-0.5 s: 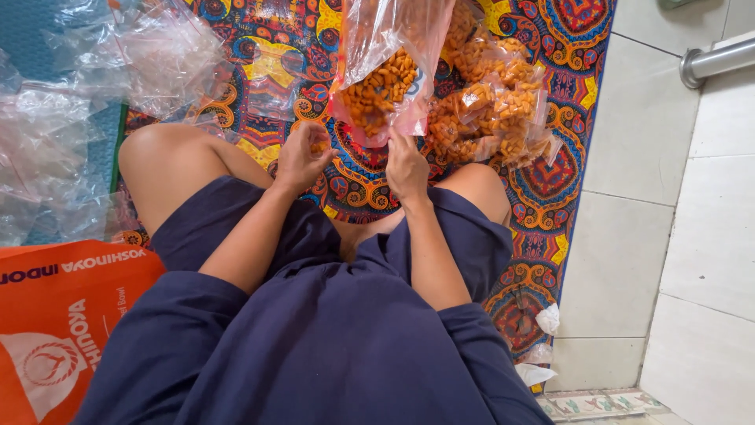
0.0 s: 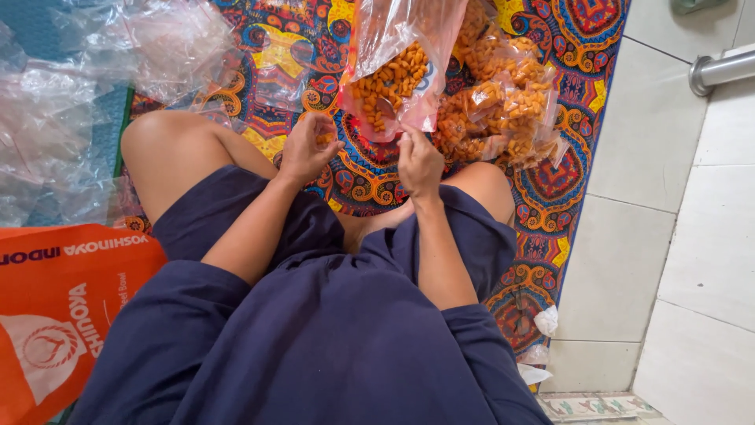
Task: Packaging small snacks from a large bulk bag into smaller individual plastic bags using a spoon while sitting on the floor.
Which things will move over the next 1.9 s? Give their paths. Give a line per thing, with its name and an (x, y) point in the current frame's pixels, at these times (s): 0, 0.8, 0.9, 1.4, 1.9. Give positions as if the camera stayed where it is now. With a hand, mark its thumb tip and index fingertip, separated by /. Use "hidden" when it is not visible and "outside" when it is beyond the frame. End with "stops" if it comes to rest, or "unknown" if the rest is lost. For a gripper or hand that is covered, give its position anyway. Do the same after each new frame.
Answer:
metal spoon: (401, 126) (398, 139) (397, 139) (395, 138) (372, 137)
right hand: (410, 132)/(401, 124) (420, 146)/(413, 142) (423, 147)/(416, 143) (428, 151)/(421, 145) (392, 159)/(383, 148)

